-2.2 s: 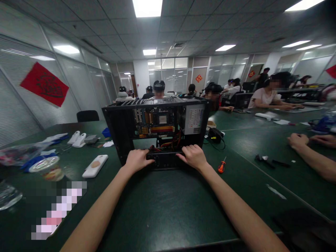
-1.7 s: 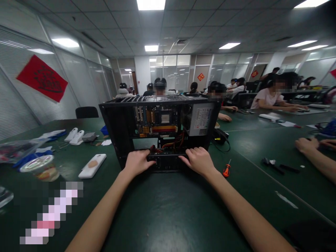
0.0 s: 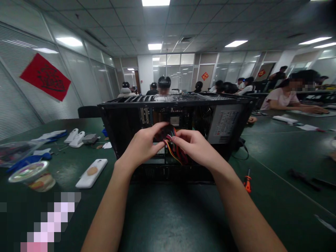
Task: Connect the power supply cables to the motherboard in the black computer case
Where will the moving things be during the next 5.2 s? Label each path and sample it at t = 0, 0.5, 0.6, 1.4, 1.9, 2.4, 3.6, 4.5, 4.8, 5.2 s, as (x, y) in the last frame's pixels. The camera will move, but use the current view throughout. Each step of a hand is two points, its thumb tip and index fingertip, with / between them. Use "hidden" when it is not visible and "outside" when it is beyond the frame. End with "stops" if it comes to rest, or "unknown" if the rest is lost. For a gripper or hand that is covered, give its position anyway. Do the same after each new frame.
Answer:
multicolored power cable bundle: (175, 146) (173, 147) (173, 147) (174, 149) (170, 152) (171, 149) (172, 150) (171, 151) (173, 151) (174, 150)
left hand: (166, 142)/(169, 126) (165, 140)/(169, 125) (165, 140)/(169, 126) (166, 141)/(171, 129) (167, 145)/(170, 142) (166, 142)/(168, 137) (168, 144)/(170, 142) (168, 143)/(164, 143) (167, 142)/(165, 143) (170, 144)/(167, 148)
right hand: (169, 138)/(170, 145) (169, 138)/(171, 147) (171, 135)/(175, 147) (173, 130)/(179, 146) (172, 146)/(169, 142) (181, 141)/(177, 138) (179, 144)/(178, 143) (178, 148)/(178, 147) (180, 147)/(180, 145) (181, 144)/(179, 143)

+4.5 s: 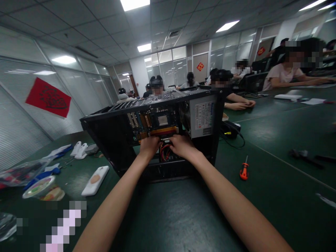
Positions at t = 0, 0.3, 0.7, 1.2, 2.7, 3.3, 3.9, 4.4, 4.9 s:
left hand: (161, 143)/(158, 143) (160, 142)/(159, 143) (163, 144)/(162, 148) (163, 144)/(161, 146) (162, 141)/(161, 143) (163, 141)/(162, 144) (163, 141)/(162, 144) (160, 152)/(162, 155) (151, 148)/(153, 152)
right hand: (171, 146)/(171, 145) (173, 145)/(172, 143) (173, 142)/(172, 141) (171, 142)/(170, 141) (173, 140)/(172, 140) (174, 140)/(173, 140) (173, 140)/(172, 141) (184, 159)/(191, 156) (186, 169)/(197, 164)

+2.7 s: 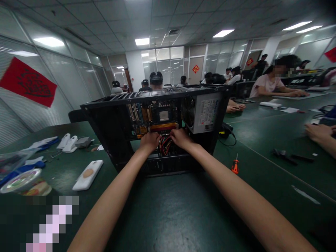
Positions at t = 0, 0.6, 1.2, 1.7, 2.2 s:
left hand: (161, 136)/(159, 139) (162, 136)/(160, 139) (162, 137)/(160, 140) (160, 147)/(161, 150) (150, 142)/(151, 147)
right hand: (171, 136)/(170, 136) (172, 136)/(170, 136) (172, 136)/(170, 137) (184, 154)/(189, 152) (185, 163)/(195, 159)

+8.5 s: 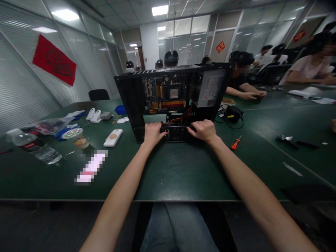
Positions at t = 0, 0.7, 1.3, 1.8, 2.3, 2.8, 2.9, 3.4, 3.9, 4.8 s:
multicolored power cable bundle: (177, 119) (171, 124) (169, 114) (177, 107) (175, 111) (177, 109) (179, 109) (180, 107) (180, 109) (171, 121)
left hand: (167, 133)/(161, 126) (166, 131)/(161, 130) (165, 126)/(159, 115) (172, 103)/(175, 87) (167, 104)/(169, 96) (166, 104)/(169, 93) (168, 103)/(170, 90) (171, 99)/(172, 91) (171, 99)/(173, 93) (167, 113)/(168, 112)
right hand: (188, 128)/(193, 128) (168, 125)/(167, 124) (171, 97)/(169, 111) (171, 94)/(170, 98) (170, 94)/(170, 97) (168, 97)/(168, 86) (169, 97)/(170, 85) (173, 90)/(174, 84) (174, 88)/(175, 87) (180, 111)/(176, 111)

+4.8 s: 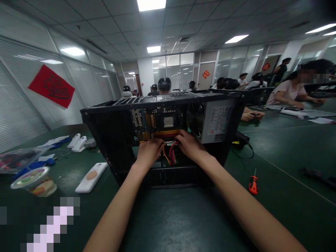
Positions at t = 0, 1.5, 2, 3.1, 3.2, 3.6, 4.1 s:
left hand: (163, 145)/(164, 143) (164, 145)/(162, 144) (166, 148)/(163, 149) (165, 143)/(162, 146) (165, 143)/(162, 146) (165, 143)/(162, 146) (154, 157)/(153, 164)
right hand: (178, 142)/(173, 141) (175, 150)/(172, 147) (174, 148)/(170, 146) (175, 144)/(172, 144) (175, 145)/(172, 144) (177, 145)/(172, 144) (187, 157)/(188, 157)

